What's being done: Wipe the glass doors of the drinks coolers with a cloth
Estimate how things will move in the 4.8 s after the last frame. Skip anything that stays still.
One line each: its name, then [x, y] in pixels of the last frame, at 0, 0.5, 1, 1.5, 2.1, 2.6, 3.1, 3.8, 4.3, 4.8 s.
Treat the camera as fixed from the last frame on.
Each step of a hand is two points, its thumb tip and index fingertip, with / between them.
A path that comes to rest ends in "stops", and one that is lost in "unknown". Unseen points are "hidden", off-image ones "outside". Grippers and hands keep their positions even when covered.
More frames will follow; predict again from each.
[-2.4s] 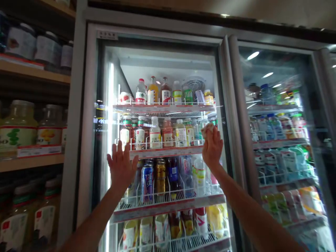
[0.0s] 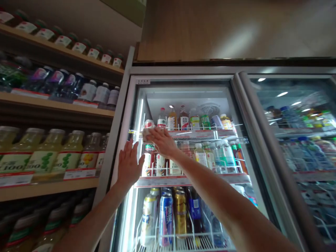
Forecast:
small beige cleaning cloth: [149, 134] [231, 120] [195, 129] [166, 141] [135, 182] [187, 161] [212, 179] [228, 220] outside [166, 224]
left hand: [143, 154]/[138, 142] [160, 149]/[154, 140] [161, 151]/[155, 142] [148, 168]/[144, 156] [130, 182]/[126, 167] [168, 186]/[164, 168] [190, 201]/[188, 182] [201, 249]/[200, 224] outside/[173, 245] outside/[141, 247]
right hand: [157, 141]/[149, 134] [226, 128]/[227, 120] [199, 139]/[194, 130] [172, 150]/[163, 142] [146, 183]/[134, 181] [194, 175]/[184, 167] [221, 192]/[210, 182] [244, 246]/[229, 228] outside outside/[165, 245]

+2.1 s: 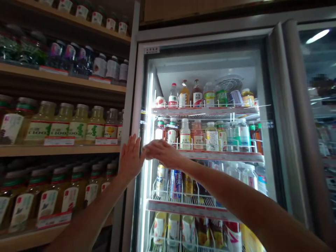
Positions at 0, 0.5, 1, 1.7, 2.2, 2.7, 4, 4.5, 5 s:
small beige cleaning cloth: [148, 150] [196, 136] [220, 154] [231, 188] [202, 220] [175, 184] [159, 155] [191, 160] [215, 169]
left hand: [144, 150]/[140, 138] [177, 156]/[173, 141] [196, 170]/[196, 155] [203, 203]/[204, 187] [179, 214]/[180, 198] [156, 211]/[155, 195] [147, 184]/[144, 169] [173, 173]/[170, 158] [187, 170]/[185, 156]
right hand: [158, 152]/[147, 150] [202, 149]/[193, 142] [228, 165]/[217, 156] [242, 207]/[230, 193] [212, 224]/[198, 216] [183, 207]/[173, 197] [165, 167]/[156, 160] [198, 173]/[189, 163] [224, 179]/[213, 169]

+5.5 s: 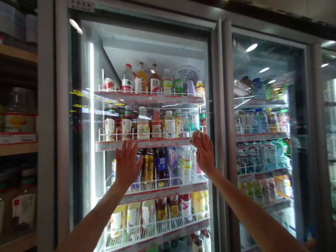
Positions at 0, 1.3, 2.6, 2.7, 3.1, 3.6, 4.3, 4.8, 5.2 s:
small beige cleaning cloth: [197, 138] [165, 114] [87, 110] [107, 95] [119, 101] [140, 92] [156, 102] [147, 111] [128, 120]
left hand: [141, 156]/[137, 142] [124, 138]/[120, 124] [78, 129]/[70, 113] [89, 123]/[82, 106] [120, 104]/[109, 93] [143, 98]/[141, 88] [154, 105]/[152, 94] [144, 116]/[146, 107] [128, 125]/[130, 116]
right hand: [198, 153]/[195, 142] [164, 126]/[161, 114] [100, 117]/[88, 107] [110, 112]/[102, 99] [167, 118]/[164, 106] [192, 120]/[195, 109] [192, 120]/[195, 109] [192, 121]/[195, 110] [186, 126]/[188, 114]

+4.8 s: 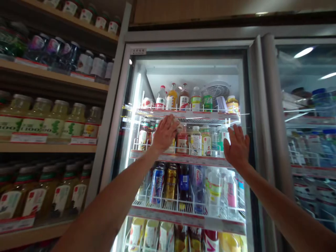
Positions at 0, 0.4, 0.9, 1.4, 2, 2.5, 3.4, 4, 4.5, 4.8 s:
small beige cleaning cloth: [175, 126] [158, 133] [141, 145] [156, 170] [140, 182] [138, 232] [173, 193] [184, 165] [217, 192] [238, 200]
left hand: [172, 130]/[174, 122] [158, 138]/[160, 129] [143, 151]/[143, 141] [151, 175]/[157, 167] [138, 194]/[144, 185] [134, 233]/[144, 232] [168, 205]/[178, 201] [184, 183]/[192, 176] [212, 196]/[222, 193] [231, 200]/[241, 198]
right hand: [223, 139]/[226, 127] [216, 144]/[218, 131] [188, 152]/[187, 139] [176, 172]/[173, 157] [167, 190]/[163, 174] [168, 202]/[161, 186] [195, 199]/[189, 182] [216, 195]/[211, 178] [235, 194]/[232, 177] [250, 191]/[250, 174]

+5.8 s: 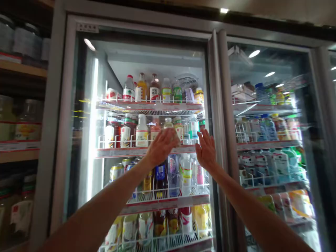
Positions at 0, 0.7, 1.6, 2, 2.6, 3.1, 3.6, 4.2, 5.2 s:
small beige cleaning cloth: [173, 137] [115, 126] [132, 112] [139, 107] [164, 112] [177, 116] [169, 133] [143, 189] [86, 245]
left hand: [171, 144]/[178, 138] [123, 134]/[124, 124] [127, 116]/[130, 108] [137, 113]/[140, 106] [162, 117]/[166, 111] [179, 124]/[184, 118] [169, 147]/[175, 140] [137, 203]/[148, 198] [69, 243]/[74, 220]
right hand: [197, 144]/[198, 131] [174, 133]/[173, 122] [173, 126]/[173, 115] [173, 121]/[172, 111] [185, 121]/[187, 111] [197, 123]/[197, 112] [195, 139]/[193, 128] [162, 175]/[157, 162] outside

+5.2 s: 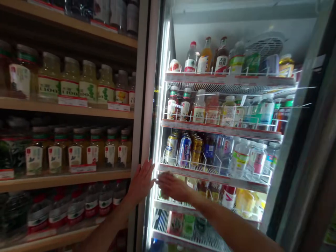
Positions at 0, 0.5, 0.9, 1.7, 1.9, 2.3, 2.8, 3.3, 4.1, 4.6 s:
small beige cleaning cloth: [162, 181] [155, 145] [167, 122] [202, 151] [234, 136] [233, 146] [232, 172] [256, 144] [242, 99] hidden
left hand: [153, 177]/[155, 164] [140, 172]/[140, 159] [152, 156]/[150, 143] [185, 146]/[185, 132] [190, 146]/[190, 132] [196, 150]/[198, 138] [196, 151]/[198, 139] [193, 136]/[193, 123] [187, 134]/[183, 121] [165, 143]/[166, 131]
right hand: [161, 189]/[156, 184] [156, 155]/[151, 151] [169, 130]/[163, 125] [207, 148]/[199, 144] [229, 146]/[226, 137] [232, 153]/[228, 143] [243, 174]/[237, 163] [254, 146]/[259, 133] [240, 103]/[244, 91] unknown

